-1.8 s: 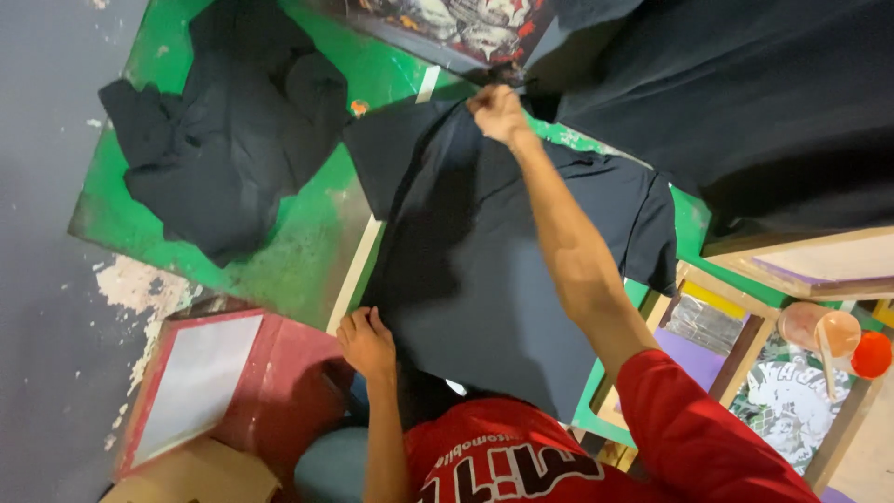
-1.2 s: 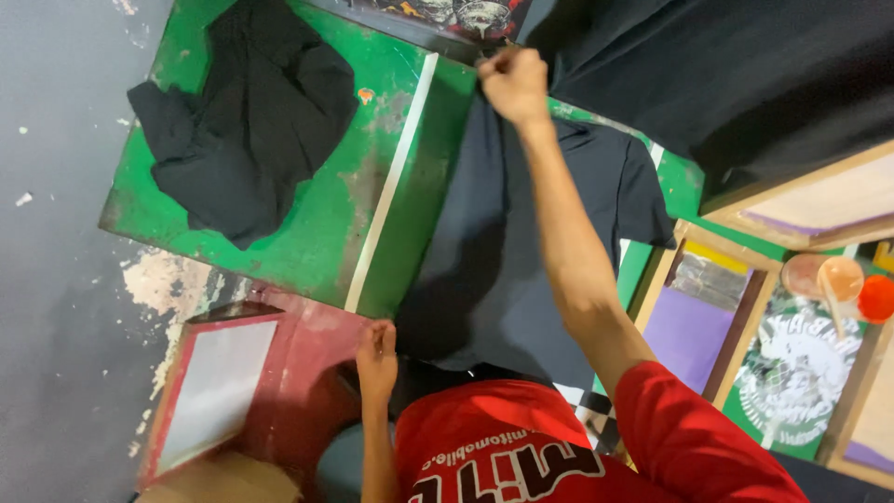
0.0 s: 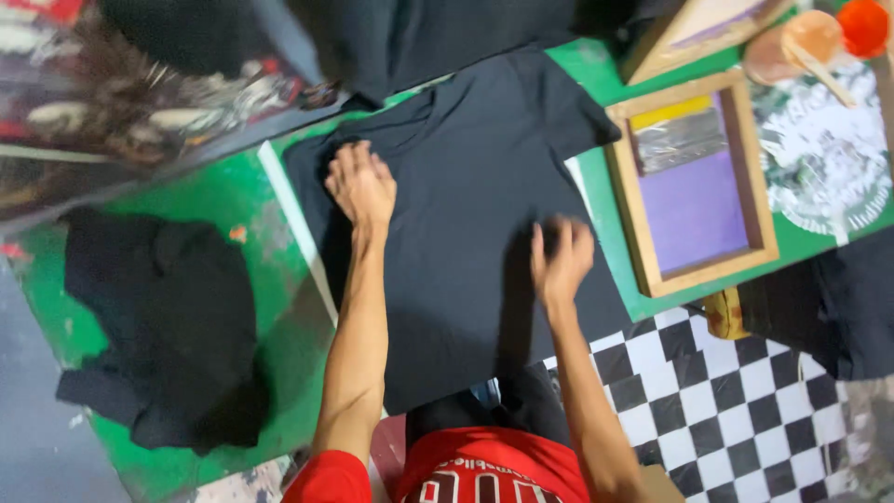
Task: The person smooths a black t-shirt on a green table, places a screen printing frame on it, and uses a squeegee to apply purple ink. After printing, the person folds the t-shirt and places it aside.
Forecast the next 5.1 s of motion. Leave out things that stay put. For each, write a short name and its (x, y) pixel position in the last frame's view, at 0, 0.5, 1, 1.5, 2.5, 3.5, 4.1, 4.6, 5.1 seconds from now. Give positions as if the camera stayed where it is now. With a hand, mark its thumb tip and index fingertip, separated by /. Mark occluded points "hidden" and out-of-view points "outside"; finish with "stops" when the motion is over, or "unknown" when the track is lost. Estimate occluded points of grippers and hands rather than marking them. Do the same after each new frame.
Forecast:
black t-shirt: (461, 231) (473, 232) (468, 249) (447, 230) (430, 237) (411, 216) (422, 221) (429, 211) (427, 216)
left hand: (374, 156)/(368, 144) (488, 81)/(479, 71) (452, 35)/(450, 22) (418, 186)/(398, 158) (383, 351)/(358, 344) (349, 197)/(323, 173) (405, 329)/(374, 317) (365, 344)/(367, 337) (357, 319)/(359, 318)
right hand: (535, 227)/(551, 220) (597, 310)/(597, 310) (596, 355)/(595, 345) (582, 325)/(580, 333) (549, 293)/(560, 284) (437, 171)/(458, 135) (499, 290)/(523, 254) (550, 264)/(553, 264) (556, 271)/(557, 275)

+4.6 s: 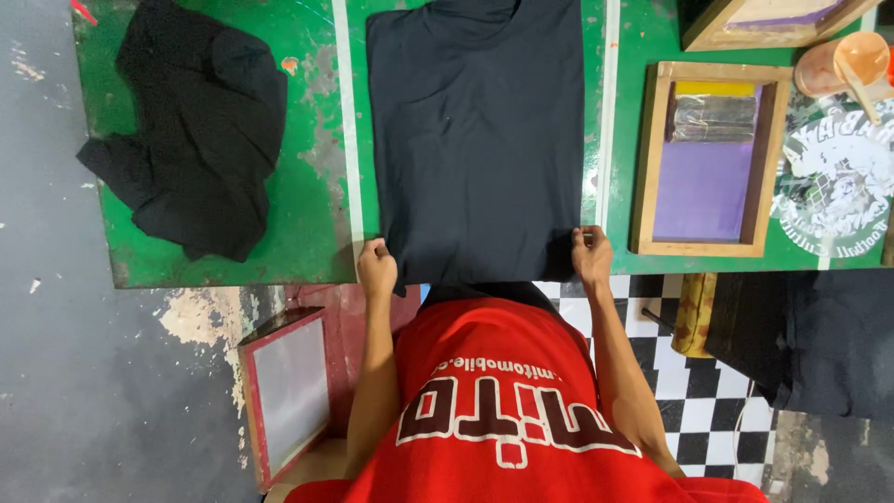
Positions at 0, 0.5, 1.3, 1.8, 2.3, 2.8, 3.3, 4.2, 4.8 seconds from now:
small wooden printing frame with purple screen: (711, 159) (711, 159) (711, 159) (711, 159) (719, 190) (698, 186) (516, 163) (509, 152) (511, 153)
squeegee with yellow blade: (712, 112) (712, 112) (712, 112) (712, 112) (712, 112) (689, 140) (510, 122) stops
left hand: (380, 243)/(383, 240) (381, 217)/(382, 218) (447, 162)/(430, 143) (683, 187)/(675, 178) (694, 189)/(671, 176) (654, 189)/(632, 175) (471, 168)/(454, 158) (461, 159)/(443, 147) (494, 150)/(512, 101)
right hand: (574, 227)/(577, 230) (580, 232)/(579, 236) (555, 228)/(570, 192) (759, 193)/(773, 175) (791, 193)/(817, 169) (771, 192)/(789, 172) (579, 161)/(592, 148) (564, 150)/(578, 138) (571, 146)/(579, 122)

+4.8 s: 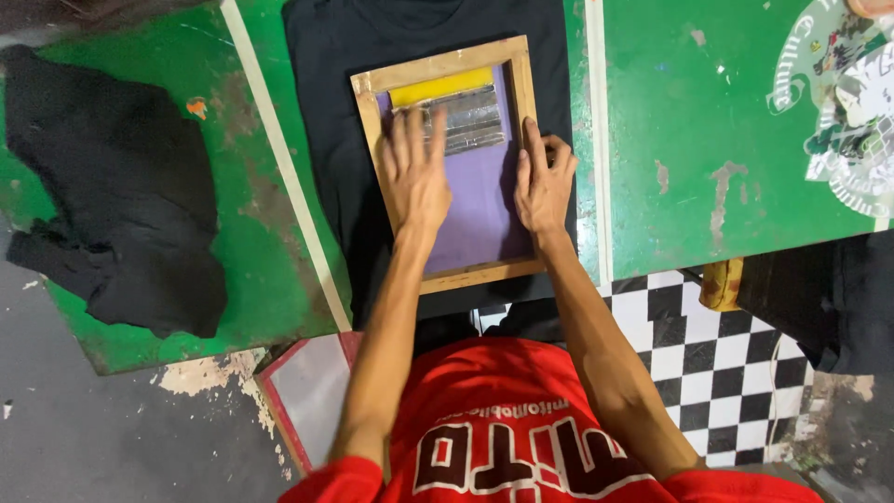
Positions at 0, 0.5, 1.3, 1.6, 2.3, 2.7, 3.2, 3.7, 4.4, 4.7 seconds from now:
squeegee with yellow blade: (448, 110) (443, 110) (460, 262) (438, 148) (444, 127) (460, 239) (435, 160) (440, 117) (458, 221) (464, 275)
left hand: (432, 168)/(438, 110) (441, 132)/(451, 77) (459, 289)/(467, 243) (443, 182)/(444, 124) (444, 163)/(450, 106) (461, 276)/(468, 222) (438, 203)/(441, 137) (438, 154)/(448, 94) (463, 252)/(465, 200) (466, 300)/(471, 253)
right hand: (524, 154)/(530, 121) (517, 145)/(522, 111) (515, 156)/(519, 117) (519, 181)/(522, 152) (528, 180)/(528, 152) (530, 176)/(533, 147) (528, 179)/(530, 151) (532, 186)/(532, 158) stops

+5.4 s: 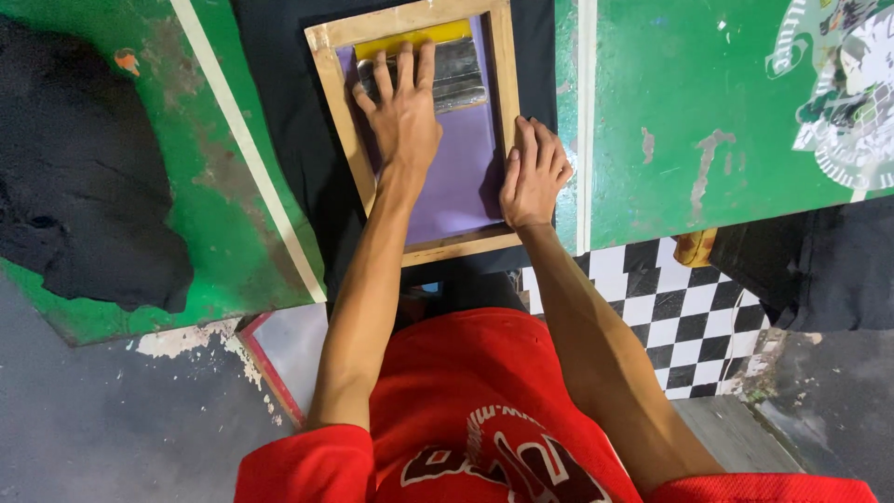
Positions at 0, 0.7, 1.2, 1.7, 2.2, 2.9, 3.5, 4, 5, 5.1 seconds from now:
small wooden printing frame with purple screen: (426, 133) (426, 135) (423, 139) (426, 139) (420, 141) (420, 141) (426, 142) (435, 158) (451, 204) (446, 189)
squeegee with yellow blade: (420, 71) (441, 244) (414, 102) (420, 99) (440, 252) (410, 73) (418, 68) (418, 68) (426, 97) (422, 88)
left hand: (420, 119)/(427, 43) (445, 276)/(448, 220) (419, 147)/(420, 71) (420, 139)/(428, 72) (437, 277)/(445, 230) (411, 139)/(421, 45) (409, 269)/(405, 238) (415, 273)/(416, 248) (406, 287)/(410, 261) (419, 280)/(400, 247)
right hand: (516, 154)/(518, 121) (513, 155)/(518, 119) (513, 156)/(516, 123) (515, 156)/(517, 121) (509, 155)/(514, 119) (509, 153)/(516, 118) (488, 188)/(509, 145) (522, 243)/(517, 221) (536, 277)/(563, 227) (523, 270)/(545, 221)

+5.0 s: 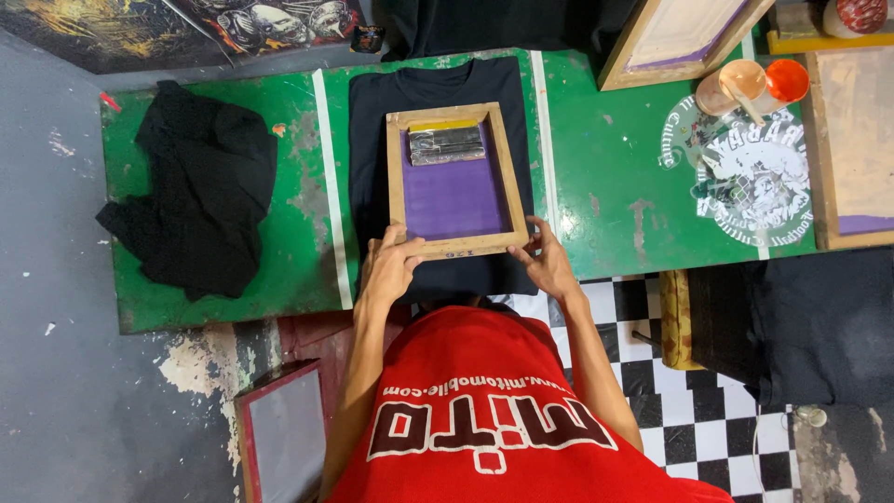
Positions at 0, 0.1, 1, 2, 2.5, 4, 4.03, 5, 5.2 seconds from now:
small wooden printing frame with purple screen: (454, 182) (452, 183) (447, 174) (443, 154) (443, 154) (442, 199) stops
squeegee with yellow blade: (446, 142) (444, 143) (446, 145) (446, 150) (449, 225) (442, 236) (443, 228) (449, 246) (446, 247)
left hand: (419, 256)/(424, 240) (428, 262)/(418, 239) (431, 206)/(431, 178) (442, 180)/(450, 137) (446, 265)/(452, 216) (435, 269)/(446, 229) (435, 259)/(446, 218) (443, 275)/(455, 240) (443, 277)/(453, 240)
right hand: (508, 250)/(525, 219) (501, 255)/(516, 226) (486, 189)/(502, 175) (473, 163)/(466, 189) (480, 158)/(474, 185) (504, 203)/(505, 205) (507, 204)/(507, 207) (503, 212)/(506, 224) (502, 212)/(505, 224)

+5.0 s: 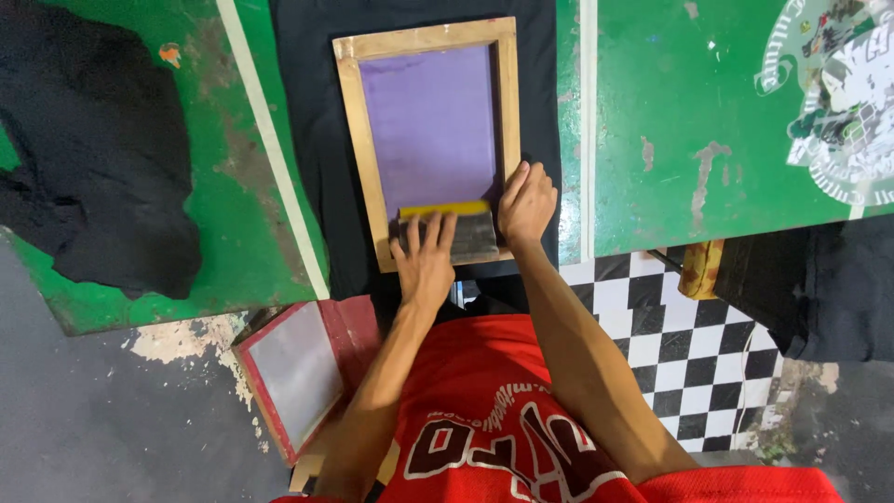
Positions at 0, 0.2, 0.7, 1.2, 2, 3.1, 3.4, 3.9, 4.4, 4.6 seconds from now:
small wooden printing frame with purple screen: (433, 145) (432, 146) (439, 149) (439, 149) (436, 149) (441, 155) (440, 157) (443, 142) (449, 146) (452, 150)
squeegee with yellow blade: (447, 231) (442, 235) (431, 92) (441, 226) (433, 99) (432, 97) (429, 108) (429, 108) (434, 121) (437, 129)
left hand: (440, 256)/(453, 213) (440, 262)/(450, 214) (424, 118)/(437, 69) (443, 256)/(448, 205) (424, 134)/(438, 75) (423, 126)/(438, 71) (421, 192)/(415, 127) (414, 262)/(401, 246) (413, 274)/(405, 251) (410, 281)/(400, 251)
right hand: (521, 166)/(523, 180) (520, 166)/(522, 180) (526, 170)/(521, 186) (521, 171)/(523, 184) (525, 170)/(522, 186) (525, 175)/(524, 188) (524, 176)/(524, 190) (526, 160)/(530, 170) (511, 268)/(521, 240) (518, 269)/(527, 240)

